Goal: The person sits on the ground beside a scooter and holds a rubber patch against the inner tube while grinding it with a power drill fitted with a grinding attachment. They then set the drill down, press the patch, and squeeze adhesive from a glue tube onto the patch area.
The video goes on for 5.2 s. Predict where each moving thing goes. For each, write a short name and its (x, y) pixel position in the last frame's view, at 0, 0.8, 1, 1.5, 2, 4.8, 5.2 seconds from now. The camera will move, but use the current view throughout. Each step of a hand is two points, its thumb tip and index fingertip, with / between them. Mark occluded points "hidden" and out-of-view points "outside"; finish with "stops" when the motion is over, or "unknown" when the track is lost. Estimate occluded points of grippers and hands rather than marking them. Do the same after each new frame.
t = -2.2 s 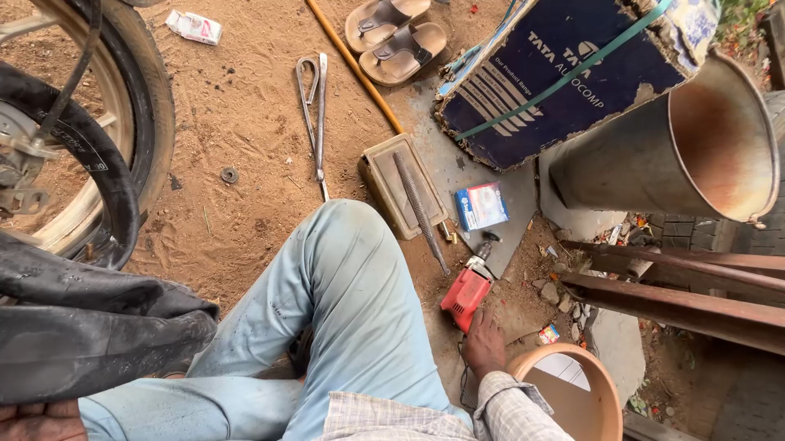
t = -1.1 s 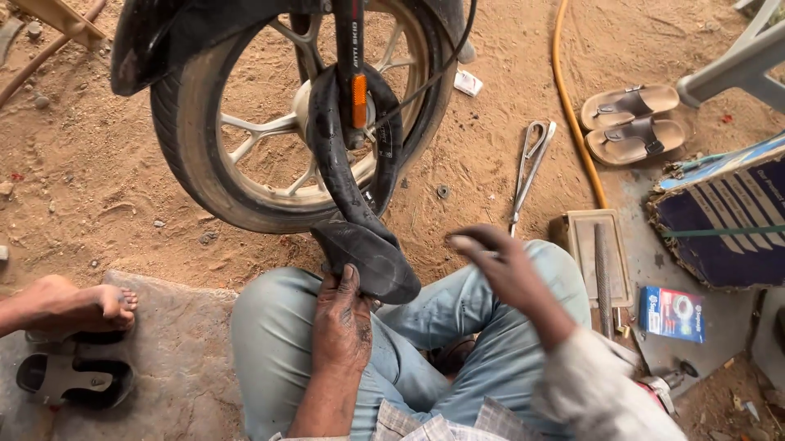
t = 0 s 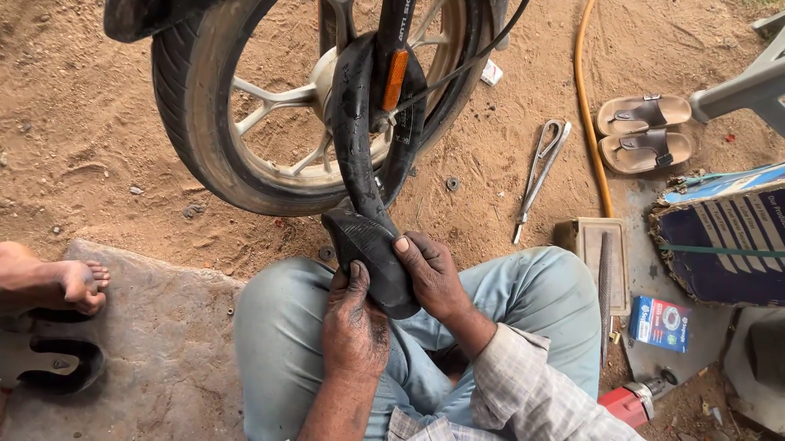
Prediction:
red power drill: (628, 404) (628, 404) (628, 404) (628, 404) (628, 404) hidden (537, 338)
left hand: (356, 267)/(369, 250) (353, 269)/(372, 256) (353, 267)/(369, 254) (356, 266)/(372, 259) (356, 266)/(372, 267) (335, 265)/(360, 249) (343, 267)/(363, 265)

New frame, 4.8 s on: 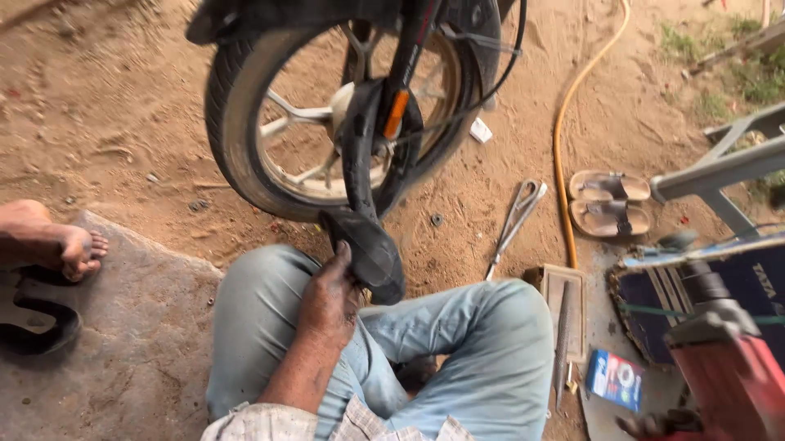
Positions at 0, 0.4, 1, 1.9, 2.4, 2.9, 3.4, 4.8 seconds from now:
red power drill: hidden (504, 348) (462, 335) (460, 339) (464, 338) (456, 342) (460, 343) (464, 346)
black rubber inner tube: (362, 223) (361, 220) (344, 218) stops
left hand: (339, 245)/(360, 239) (344, 248)/(361, 252) (339, 252)/(357, 261) (346, 260)/(364, 265) (348, 259)/(366, 265) (346, 261)/(364, 268) (347, 257)/(364, 264) (346, 256)/(358, 264)

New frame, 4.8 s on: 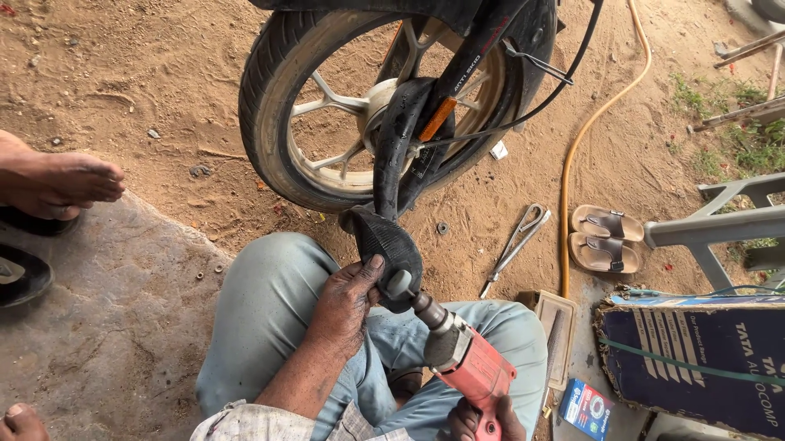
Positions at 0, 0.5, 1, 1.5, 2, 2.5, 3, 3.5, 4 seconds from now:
right hand: (512, 398)/(473, 417) (516, 397)/(474, 394) (516, 399)/(476, 379) (515, 398)/(474, 383) (519, 388)/(478, 408) (517, 388)/(479, 407) (511, 391)/(464, 401) (512, 390)/(473, 417) (518, 393)/(476, 414)

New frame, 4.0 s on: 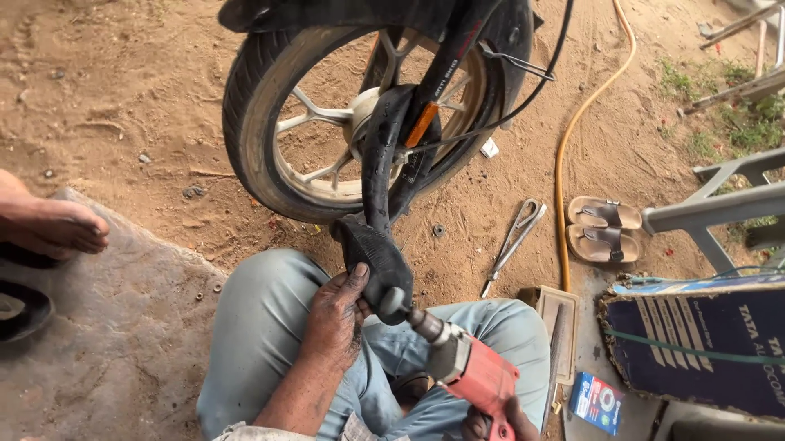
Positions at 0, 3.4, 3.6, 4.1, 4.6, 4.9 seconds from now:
red power drill: (472, 369) hidden hidden hidden outside outside
black rubber inner tube: (374, 230) (443, 211) (467, 200) (467, 199) (404, 237) (393, 240)
left hand: (360, 268)/(370, 280) (437, 264)/(459, 234) (476, 269)/(479, 220) (450, 264)/(480, 226) (379, 283)/(393, 276) (364, 277)/(375, 269)
right hand: (516, 390)/(475, 414) (580, 413)/(596, 409) (579, 361)/(594, 355) (566, 318)/(565, 302) (433, 263)/(417, 259) (405, 261)/(393, 272)

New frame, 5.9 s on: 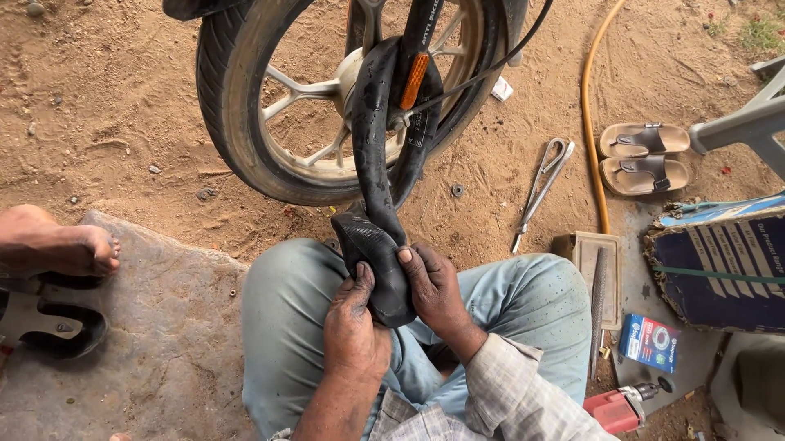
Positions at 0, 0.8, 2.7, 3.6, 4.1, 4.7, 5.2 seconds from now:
black rubber inner tube: (380, 225) (377, 226) hidden hidden hidden (380, 220) (408, 227)
long metal file: (597, 307) (597, 307) (597, 307) (621, 347) (617, 357) stops
beige lidded plastic toolbox: (591, 279) (591, 279) (591, 279) (591, 279) (592, 276) (616, 294) (624, 299)
red and white glue tube: hidden hidden hidden hidden hidden (590, 279) (636, 283)
right hand: (402, 253)/(399, 269) (397, 252)/(400, 271) (567, 308)/(615, 288) (594, 354)/(590, 358) (580, 320)/(622, 303) (580, 310)/(587, 303) (639, 299)/(645, 293)

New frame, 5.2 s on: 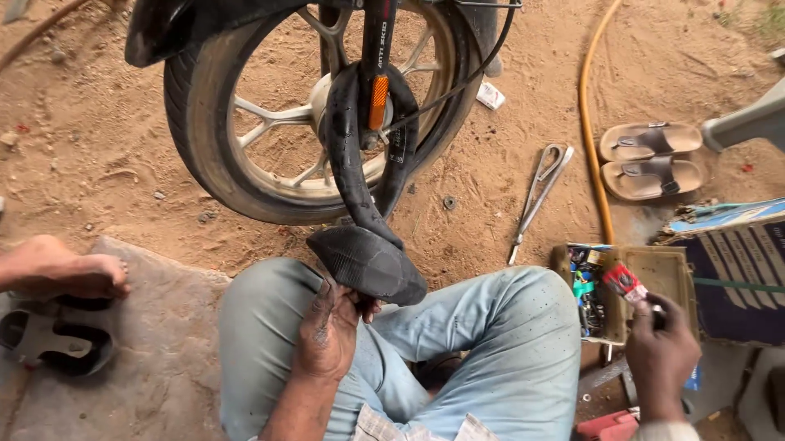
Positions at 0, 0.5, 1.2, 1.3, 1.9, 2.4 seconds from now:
black rubber inner tube: (365, 233) (355, 236) (344, 234) stops
red and white glue tube: (628, 285) (399, 313) (388, 311) (386, 310) (383, 310) (384, 319)
small black glue cap: (657, 318) (460, 312) (437, 309) (436, 308) (426, 304) (445, 300)
left hand: (321, 281)/(368, 274) (359, 302)/(368, 278) (364, 301)/(359, 276) (362, 300)/(357, 277) (362, 299)/(360, 278) (356, 306)/(359, 276)
right hand: (631, 303)/(638, 297) (454, 319)/(451, 299) (438, 316)/(442, 301) (435, 320)/(438, 301) (427, 312)/(430, 299) (456, 285)/(443, 283)

